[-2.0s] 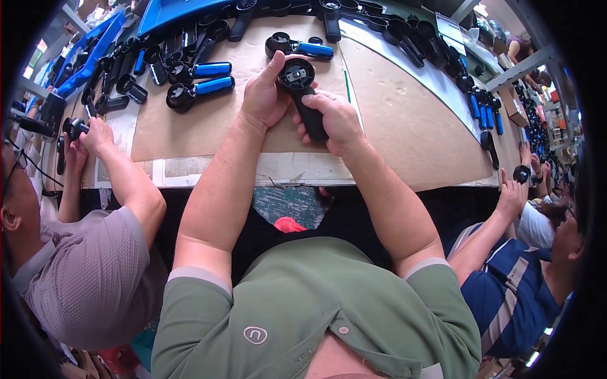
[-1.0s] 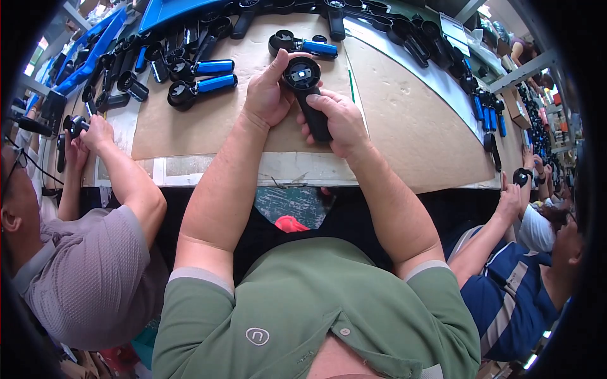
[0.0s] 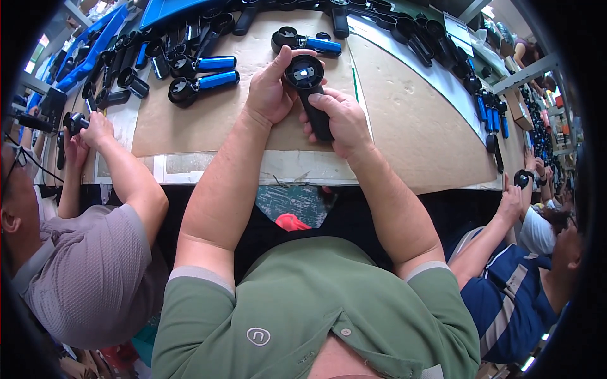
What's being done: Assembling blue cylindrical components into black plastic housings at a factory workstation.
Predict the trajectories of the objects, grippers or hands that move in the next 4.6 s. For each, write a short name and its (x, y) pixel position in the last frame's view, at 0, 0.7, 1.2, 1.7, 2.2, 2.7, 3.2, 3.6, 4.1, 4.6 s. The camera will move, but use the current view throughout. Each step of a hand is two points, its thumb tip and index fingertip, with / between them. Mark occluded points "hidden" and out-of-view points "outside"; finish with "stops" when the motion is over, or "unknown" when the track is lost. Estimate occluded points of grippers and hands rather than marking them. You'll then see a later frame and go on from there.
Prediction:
assembled black handheld fan: (312, 95) (327, 76) (273, 38) (95, 41) (63, 102) hidden hidden hidden hidden hidden
black fan housing with blue battery: (305, 43) (305, 43) (305, 43) (305, 43) (305, 43) (305, 43) (305, 43) (305, 43) (311, 75) (318, 80)
left hand: (278, 47)/(313, 53) (333, 92)/(330, 79) (283, 42)/(283, 40) (108, 35)/(106, 36) (67, 101)/(67, 102) (83, 93)/(85, 98) (221, 45)/(227, 41) (281, 56)/(284, 18) (287, 91)/(281, 60) (303, 88)/(304, 72)
right hand: (314, 95)/(306, 98) (323, 103)/(331, 83) (324, 112)/(324, 85) (318, 150)/(312, 126) (319, 159)/(313, 140) (318, 157)/(313, 140) (305, 142)/(303, 128) (339, 124)/(338, 110) (357, 87)/(357, 78) (347, 86)/(343, 83)

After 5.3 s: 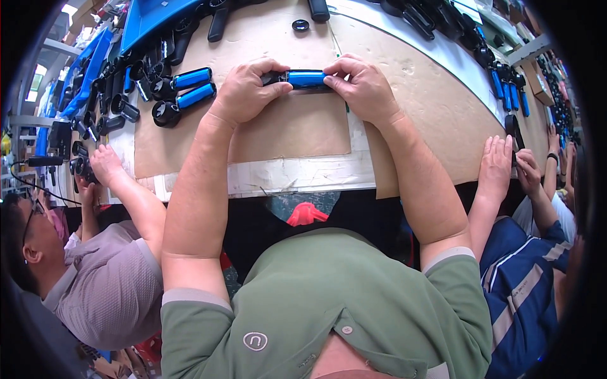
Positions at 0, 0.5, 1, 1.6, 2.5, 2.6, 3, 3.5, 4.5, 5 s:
black fan housing with blue battery: (292, 79) (294, 80) (295, 77) (296, 75) (294, 82) (292, 83) (277, 88) (289, 85) (294, 96) (293, 96)
left hand: (288, 86)/(285, 71) (288, 88)/(285, 72) (290, 80)/(286, 68) (291, 74)/(287, 67) (287, 90)/(284, 74) (286, 92)/(283, 75) (284, 92)/(283, 74) (287, 87)/(286, 71) (289, 94)/(291, 77) (290, 96)/(292, 80)
right hand: (329, 77)/(325, 74) (335, 76)/(328, 73) (334, 76)/(327, 67) (321, 77)/(322, 63) (285, 50)/(300, 66) (271, 50)/(289, 64) (258, 57)/(284, 83) (275, 48)/(293, 65) (302, 90)/(313, 100) (310, 92)/(312, 97)

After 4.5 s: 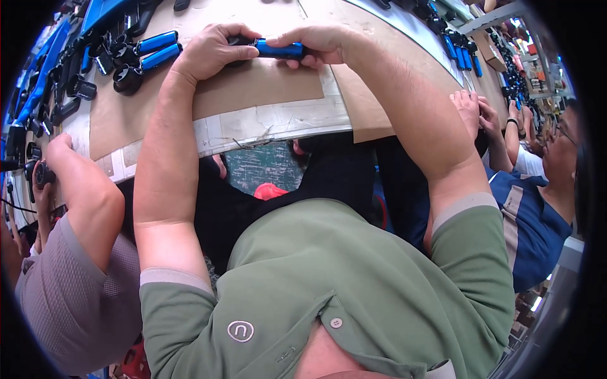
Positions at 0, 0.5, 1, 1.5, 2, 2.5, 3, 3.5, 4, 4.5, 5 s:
black fan housing with blue battery: (265, 48) (264, 50) (264, 49) (264, 49) (260, 50) (255, 54) (256, 51) (259, 52) (258, 53) (257, 52) (251, 57)
black fan cover with grille: hidden hidden hidden hidden hidden hidden hidden outside (345, 22) (302, 21) (253, 47)
left hand: (257, 51)/(258, 37) (256, 54)/(258, 40) (257, 53)/(257, 39) (257, 55)/(256, 41) (255, 60)/(252, 19) (245, 76)/(243, 39) (228, 73)/(236, 45) (230, 75)/(238, 44) (236, 77)/(239, 36) (226, 60)/(220, 6) (241, 66)/(248, 22)
right hand: (269, 47)/(279, 58) (277, 49)/(278, 56) (278, 48)/(281, 43) (279, 51)/(280, 45) (280, 61)/(267, 45) (285, 65)/(262, 51) (281, 51)/(272, 27) outside (348, 27)/(348, 26) (303, 43)/(302, 17) (265, 64)/(259, 40)

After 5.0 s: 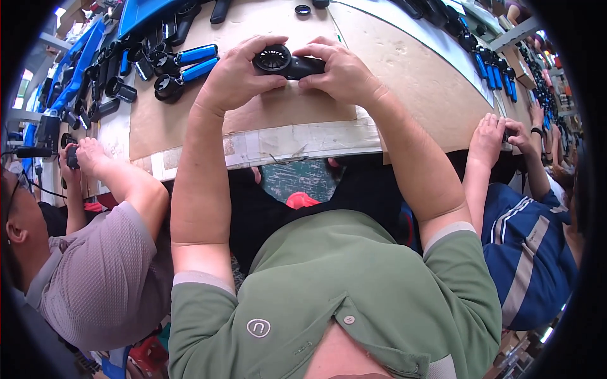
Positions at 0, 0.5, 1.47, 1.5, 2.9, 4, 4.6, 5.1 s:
black fan housing with blue battery: (289, 74) (290, 75) (289, 77) (288, 76) (289, 71) (293, 57) (295, 54) (305, 51)
black fan cover with grille: (291, 64) (291, 68) (288, 70) (288, 70) (289, 65) (293, 52) (295, 50) (306, 47)
left hand: (280, 82)/(286, 40) (279, 83)/(282, 48) (273, 83)/(276, 57) (273, 83)/(276, 57) (282, 75)/(282, 53) (285, 69)/(281, 55) (294, 57)/(292, 36) (298, 32)/(289, 36)
right hand: (302, 81)/(296, 56) (303, 86)/(296, 61) (292, 81)/(300, 66) (292, 81)/(301, 66) (298, 72)/(305, 66) (319, 54)/(316, 52) (315, 56)/(315, 52) (310, 59)/(312, 55)

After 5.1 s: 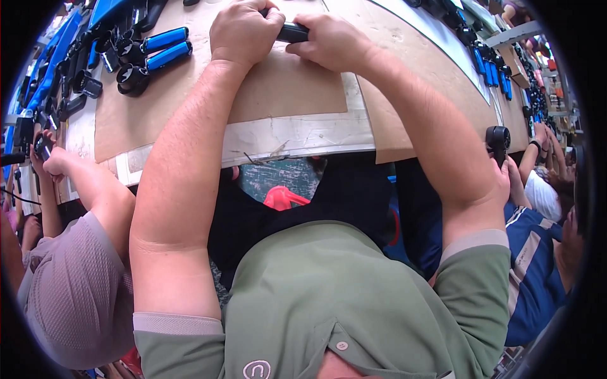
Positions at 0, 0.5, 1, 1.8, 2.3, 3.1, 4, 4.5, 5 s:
black fan housing with blue battery: (288, 35) (289, 38) (291, 46) (286, 53) (285, 49) (299, 45) (295, 44) (293, 52) (289, 49)
black fan cover with grille: (289, 30) (291, 34) (293, 42) (288, 50) (287, 46) (301, 42) (295, 39) (293, 48) (290, 44)
left hand: (281, 14)/(271, 18) (293, 17)/(279, 22) (288, 21)/(278, 23) (283, 30)/(279, 27) (284, 28)/(284, 25) (297, 33)/(291, 28) (290, 53)/(297, 31) (284, 63)/(299, 39) (284, 63)/(297, 35)
right hand: (294, 45)/(296, 40) (288, 49)/(304, 36) (295, 39)/(305, 59) (295, 41)/(284, 74) (284, 52)/(298, 76) (299, 57)/(330, 51) (317, 29)/(314, 59) (294, 38)/(308, 72) (300, 34)/(301, 65)

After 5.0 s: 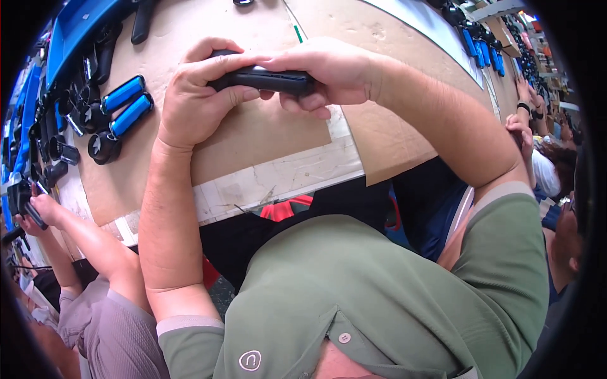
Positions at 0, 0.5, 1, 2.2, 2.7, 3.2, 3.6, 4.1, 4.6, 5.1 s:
black fan housing with blue battery: (256, 81) (256, 76) (257, 77) (251, 97) (252, 100) (252, 100) (249, 101) (252, 100) (240, 96) (258, 125)
black fan cover with grille: (256, 75) (256, 70) (257, 72) (251, 91) (252, 95) (251, 95) (249, 97) (252, 95) (239, 92) (258, 120)
left hand: (254, 95)/(261, 62) (253, 94)/(259, 59) (253, 93)/(260, 60) (274, 103)/(251, 79) (276, 111)/(253, 84) (275, 112)/(256, 81) (273, 113)/(255, 82) (273, 110)/(256, 86) (272, 111)/(251, 82) (294, 149)/(275, 97)
right hand: (264, 64)/(273, 95) (286, 94)/(272, 80) (283, 92)/(287, 72) (290, 101)/(284, 89) (279, 103)/(290, 100) (268, 103)/(282, 96) (249, 105)/(265, 95) (246, 108)/(264, 103) (229, 115)/(255, 125) (247, 138)/(265, 137)

